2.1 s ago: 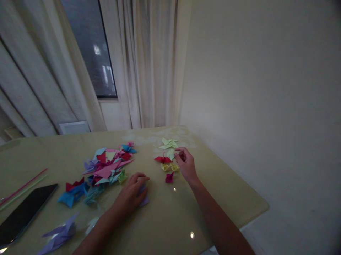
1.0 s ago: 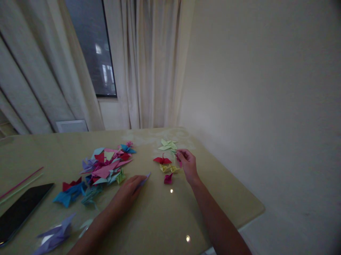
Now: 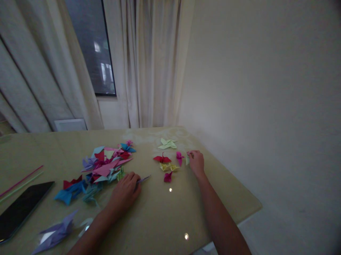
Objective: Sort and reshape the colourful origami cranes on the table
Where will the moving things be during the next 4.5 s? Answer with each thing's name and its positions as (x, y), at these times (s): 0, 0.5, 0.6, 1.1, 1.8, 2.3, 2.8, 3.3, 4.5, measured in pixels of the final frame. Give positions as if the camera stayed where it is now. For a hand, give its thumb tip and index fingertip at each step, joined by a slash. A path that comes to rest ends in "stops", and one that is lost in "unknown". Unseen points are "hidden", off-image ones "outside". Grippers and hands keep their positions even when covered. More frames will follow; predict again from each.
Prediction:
pale green paper crane: (188, 159) (180, 157) stops
purple folded paper triangle: (143, 180) (140, 179) (140, 177) (153, 195) (167, 206) stops
yellow paper crane: (169, 168) (169, 168) (169, 168) (169, 168) (165, 168) (165, 168) (160, 169) (157, 169) hidden
lime green paper crane: (121, 174) (121, 174) (121, 174) (121, 174) (121, 174) (123, 173) (152, 186) (158, 181) hidden
light blue paper crane: (113, 176) (113, 176) (113, 176) (113, 176) (113, 176) (113, 176) (113, 176) (113, 176) (147, 174)
left hand: (139, 183)/(140, 184) (141, 178)/(141, 179) (142, 178)/(141, 178) (153, 185)/(147, 183) (159, 206)/(156, 201) (121, 175)/(120, 176) (144, 181)/(149, 181) (151, 192)/(158, 190) (147, 188)/(153, 185)
right hand: (188, 152)/(187, 154) (182, 155)/(178, 150) (181, 154)/(178, 150) (162, 182)/(163, 173) (163, 169)/(166, 171) (170, 160)/(168, 164) (164, 164)/(162, 169) (161, 166)/(157, 167) (148, 176)/(150, 173)

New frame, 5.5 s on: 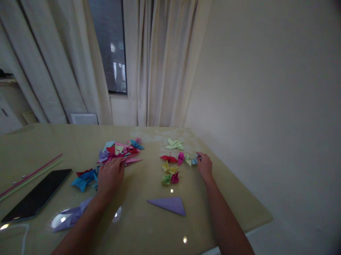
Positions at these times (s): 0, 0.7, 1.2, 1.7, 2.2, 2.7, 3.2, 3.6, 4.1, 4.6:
pink folded paper triangle: (117, 160) (156, 169) (158, 164) (159, 168) (176, 186) (174, 203) (181, 198) (177, 201) (172, 205) (172, 205)
pink folded paper triangle: (132, 161) (132, 161) (132, 161) (132, 161) (134, 161) (135, 167) (135, 164) (133, 163) (158, 176) (175, 192)
left hand: (123, 161)/(124, 161) (150, 171)/(154, 169) (150, 170)/(150, 174) (153, 177)/(153, 182) (128, 170)/(131, 161) (125, 171)/(129, 170) (126, 172)/(130, 169) (131, 165)/(134, 164) (157, 179)/(157, 179) (159, 200)/(158, 192)
right hand: (198, 158)/(195, 153) (161, 170)/(162, 171) (172, 161)/(173, 163) (174, 159)/(174, 161) (164, 174)/(162, 174) (156, 199)/(153, 199) (163, 190)/(164, 191) (156, 200)/(161, 200) (157, 177)/(156, 172) (169, 191)/(170, 191)

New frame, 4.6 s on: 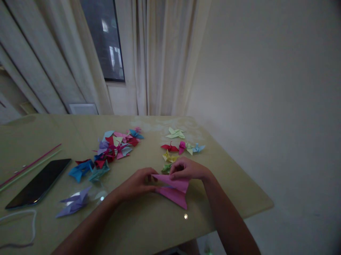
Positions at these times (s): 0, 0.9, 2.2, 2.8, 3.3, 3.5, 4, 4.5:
pink folded paper triangle: (175, 182) (169, 187) stops
magenta paper crane: (111, 153) (111, 153) (152, 164) (158, 168) (180, 143) stops
small purple paper crane: (103, 145) (103, 145) (103, 145) (103, 145) (106, 148) (105, 146) (158, 154) (173, 146)
left hand: (160, 189)/(158, 180) (158, 190)/(157, 186) (151, 164)/(150, 157) (154, 170)/(155, 162) (113, 153)/(110, 151) (114, 151)/(113, 149) (152, 168)/(158, 162) (135, 159)/(138, 150)
right hand: (169, 180)/(170, 180) (170, 184)/(167, 182) (158, 168)/(157, 162) (155, 176)/(157, 171) (179, 144)/(180, 143) (181, 144)/(183, 140) (161, 164)/(162, 151) (177, 147)/(176, 145)

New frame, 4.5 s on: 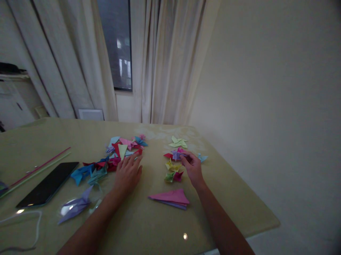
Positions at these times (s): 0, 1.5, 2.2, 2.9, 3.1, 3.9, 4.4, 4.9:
lime green paper crane: (169, 176) (169, 176) (169, 176) (169, 176) (169, 176) (169, 176) (169, 176) (166, 167)
small purple paper crane: (177, 154) (169, 149) stops
light blue folded paper triangle: hidden (138, 156) (154, 162) (162, 178) (173, 187) (178, 196) (175, 197) (175, 197)
pink folded paper triangle: (125, 162) (125, 162) (125, 162) (125, 162) (125, 162) (125, 162) (137, 171) (142, 174)
left hand: (140, 166)/(142, 157) (142, 160)/(139, 161) (146, 163)/(147, 162) (158, 182)/(163, 182) (157, 187)/(163, 181) (169, 202)/(174, 191) (129, 171)/(138, 168) (139, 174)/(137, 175)
right hand: (180, 155)/(179, 154) (171, 162)/(168, 161) (168, 163)/(168, 162) (171, 164)/(166, 173) (167, 171)/(165, 175) (169, 178)/(169, 175) (170, 171)/(172, 172) (166, 171)/(166, 167)

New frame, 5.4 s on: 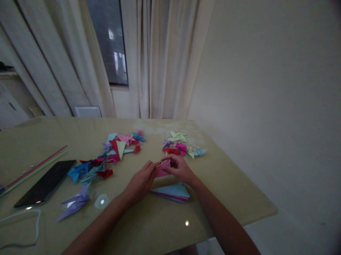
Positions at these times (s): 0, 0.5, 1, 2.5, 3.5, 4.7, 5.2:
pink folded paper triangle: (163, 169) (169, 170) (168, 178) (175, 192) stops
pale green folded paper triangle: (120, 147) (120, 147) (120, 147) (127, 150) (164, 169) (177, 184) (175, 186)
left hand: (157, 171)/(162, 165) (161, 171)/(160, 174) (163, 175)/(163, 177) (122, 154)/(123, 152) (158, 173)/(157, 178) (163, 185)/(168, 183) (160, 176)/(161, 178)
right hand: (161, 170)/(161, 161) (170, 165)/(170, 162) (172, 174)/(174, 172) (165, 170)/(168, 172) (160, 174)/(165, 177) (172, 180)/(176, 178) (167, 168)/(173, 171)

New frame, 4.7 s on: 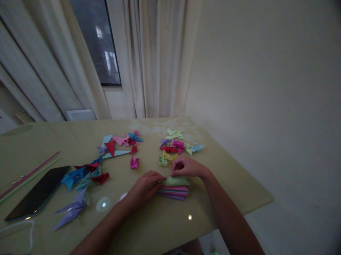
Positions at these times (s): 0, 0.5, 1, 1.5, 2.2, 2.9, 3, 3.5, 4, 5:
magenta paper crane: (134, 163) (134, 163) (135, 162) (136, 163) (156, 173) (170, 152) (181, 149) (181, 157) stops
dark blue paper crane: (97, 162) (97, 162) (97, 162) (97, 162) (97, 162) (97, 162) (97, 162) (112, 158) (154, 162) (159, 168)
left hand: (162, 183)/(167, 180) (158, 175)/(159, 177) (138, 165)/(138, 161) (139, 164)/(137, 165) (154, 168)/(155, 170) (144, 161)/(143, 155) (127, 159)/(126, 152) (111, 163)/(111, 162) (152, 168)/(152, 166) (113, 162)/(111, 162)
right hand: (170, 177)/(175, 176) (165, 166)/(171, 169) (164, 163)/(174, 168) (163, 167)/(172, 172) (160, 167)/(160, 166) (172, 152)/(170, 153) (181, 147)/(179, 148) (183, 156)/(181, 157) (159, 166)/(157, 159) (180, 154)/(181, 152)

